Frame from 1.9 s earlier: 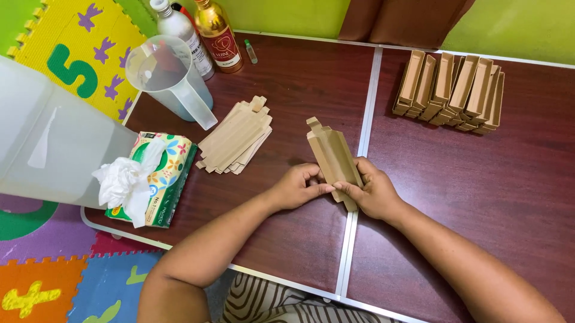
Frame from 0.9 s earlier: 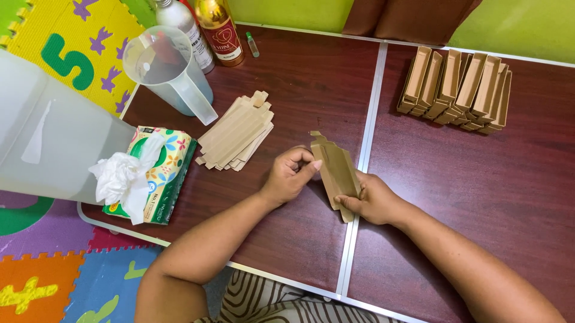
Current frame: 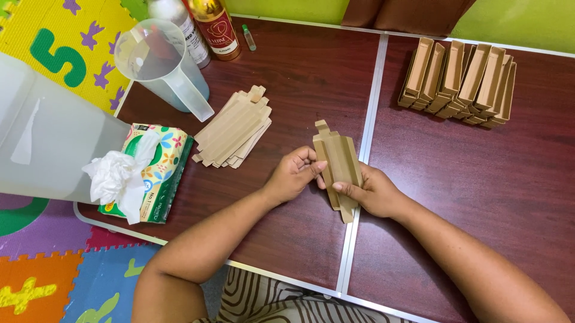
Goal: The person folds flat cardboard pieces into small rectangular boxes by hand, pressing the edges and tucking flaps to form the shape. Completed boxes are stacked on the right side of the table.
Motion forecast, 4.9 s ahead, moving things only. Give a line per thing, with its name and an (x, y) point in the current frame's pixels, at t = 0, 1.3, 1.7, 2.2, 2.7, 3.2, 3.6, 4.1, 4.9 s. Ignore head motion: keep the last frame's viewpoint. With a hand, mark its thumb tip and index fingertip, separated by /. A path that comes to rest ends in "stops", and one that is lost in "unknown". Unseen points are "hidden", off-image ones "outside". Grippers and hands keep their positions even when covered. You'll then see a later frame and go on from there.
brown cardboard box blank: (337, 170) (334, 166) (328, 167) (330, 170) (331, 177) (329, 184) (329, 187) (324, 172) (325, 174)
left hand: (323, 163)/(323, 164) (321, 163)/(319, 162) (330, 170)/(325, 162) (327, 173)/(322, 152) (328, 165)/(326, 152) (334, 163)/(334, 156) (333, 167)/(331, 160) (324, 161)/(319, 159) (322, 161)/(323, 167)
right hand: (333, 183)/(335, 178) (343, 178)/(349, 148) (338, 189)/(331, 152) (340, 199)/(327, 160) (338, 199)/(330, 168) (336, 188)/(332, 181) (334, 190)/(340, 176) (333, 187)/(333, 164) (334, 185)/(333, 166)

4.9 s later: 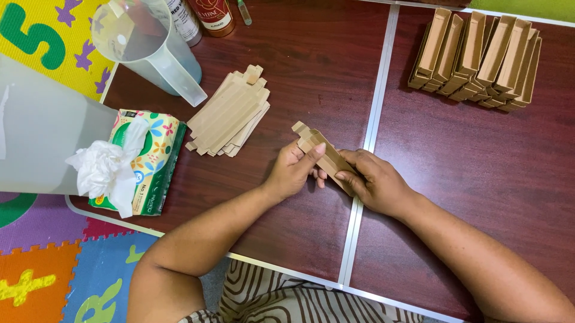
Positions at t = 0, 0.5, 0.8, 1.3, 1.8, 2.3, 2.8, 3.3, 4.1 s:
brown cardboard box blank: (328, 161) (327, 160) (324, 157) (323, 153) stops
left hand: (325, 147)/(325, 153) (322, 143)/(324, 154) (319, 141)/(321, 149) (321, 146)/(320, 142) (330, 161)/(332, 140) (332, 167)/(333, 137) (332, 166)/(332, 138) (329, 163)/(332, 142) (322, 152)/(329, 158)

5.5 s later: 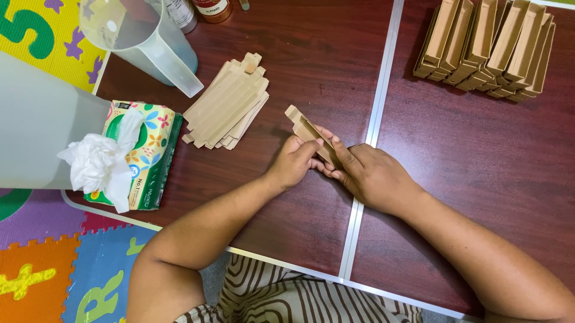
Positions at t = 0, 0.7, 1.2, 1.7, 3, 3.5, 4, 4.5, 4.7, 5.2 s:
brown cardboard box blank: (314, 140) (314, 140) (319, 147) (324, 151) (322, 146) (321, 145) (326, 140) (329, 141) (329, 141) (327, 146)
left hand: (321, 141)/(331, 135) (327, 137)/(333, 139) (328, 145)/(334, 140) (330, 149)/(338, 144) (321, 134)/(328, 132) (328, 150)/(334, 135) (327, 149)/(336, 131) (330, 149)/(339, 132) (330, 149)/(340, 131) (322, 137)/(333, 135)
right hand: (336, 175)/(334, 140) (335, 174)/(330, 142) (342, 160)/(335, 149) (342, 160)/(347, 163) (335, 175)/(340, 148) (340, 162)/(339, 148) (343, 157)/(338, 142) (344, 161)/(345, 150) stops

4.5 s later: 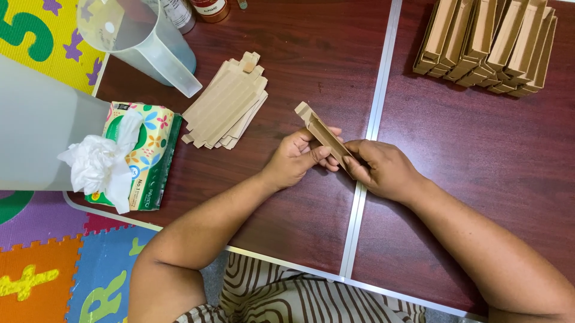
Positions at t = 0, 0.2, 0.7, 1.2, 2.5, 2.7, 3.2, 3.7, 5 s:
brown cardboard box blank: (329, 140) (329, 140) (327, 145) (326, 144) (327, 132) (326, 133) (332, 138) (340, 120) (344, 128)
left hand: (329, 148)/(339, 130) (330, 148)/(339, 130) (321, 136)/(333, 134) (321, 136)/(332, 136) (320, 130)/(325, 127) (321, 126)/(325, 125) (323, 125)/(327, 124) (339, 103)/(338, 104) (339, 103)/(337, 113)
right hand: (344, 160)/(345, 149) (346, 161)/(346, 149) (347, 159)/(348, 152) (345, 158)/(348, 154) (340, 156)/(350, 151) (341, 155)/(349, 150) (344, 146)/(341, 144) (339, 136)/(350, 141) (349, 137)/(349, 125)

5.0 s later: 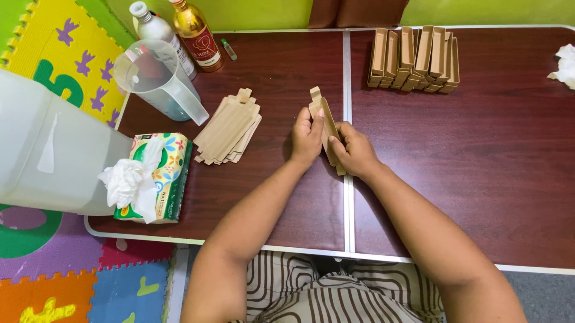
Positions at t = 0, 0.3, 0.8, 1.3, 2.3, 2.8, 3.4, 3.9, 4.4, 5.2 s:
brown cardboard box blank: (327, 132) (327, 133) (329, 134) (344, 123) (339, 126) (334, 123) (328, 121) (322, 124) (319, 126) (318, 117)
left hand: (320, 113)/(319, 121) (321, 113)/(322, 121) (323, 118)/(323, 122) (343, 129)/(341, 135) (343, 130)/(337, 131) (344, 132)/(334, 130) (332, 114)/(329, 118) (314, 104)/(317, 108) (301, 101)/(306, 105) (316, 108)/(316, 111)
right hand: (332, 138)/(330, 130) (332, 141)/(331, 119) (332, 141)/(329, 116) (343, 127)/(348, 103) (342, 130)/(343, 108) (337, 143)/(333, 109) (332, 142)/(328, 113) (327, 139)/(323, 118) (327, 140)/(322, 122) (333, 132)/(331, 119)

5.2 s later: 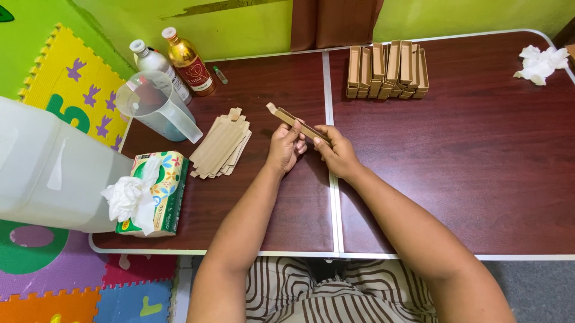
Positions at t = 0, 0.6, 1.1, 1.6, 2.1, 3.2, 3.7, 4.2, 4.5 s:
left hand: (299, 120)/(300, 123) (309, 125)/(309, 123) (316, 131)/(316, 131) (299, 120)/(305, 126) (308, 123)/(307, 129) (309, 125)/(307, 129) (291, 117)/(298, 124) (278, 114)/(283, 118) (298, 127)/(298, 129)
right hand: (317, 140)/(314, 129) (318, 140)/(315, 133) (316, 140)/(314, 135) (316, 141)/(312, 138) (313, 144)/(311, 141) (311, 146)/(309, 136) (311, 147)/(309, 141) stops

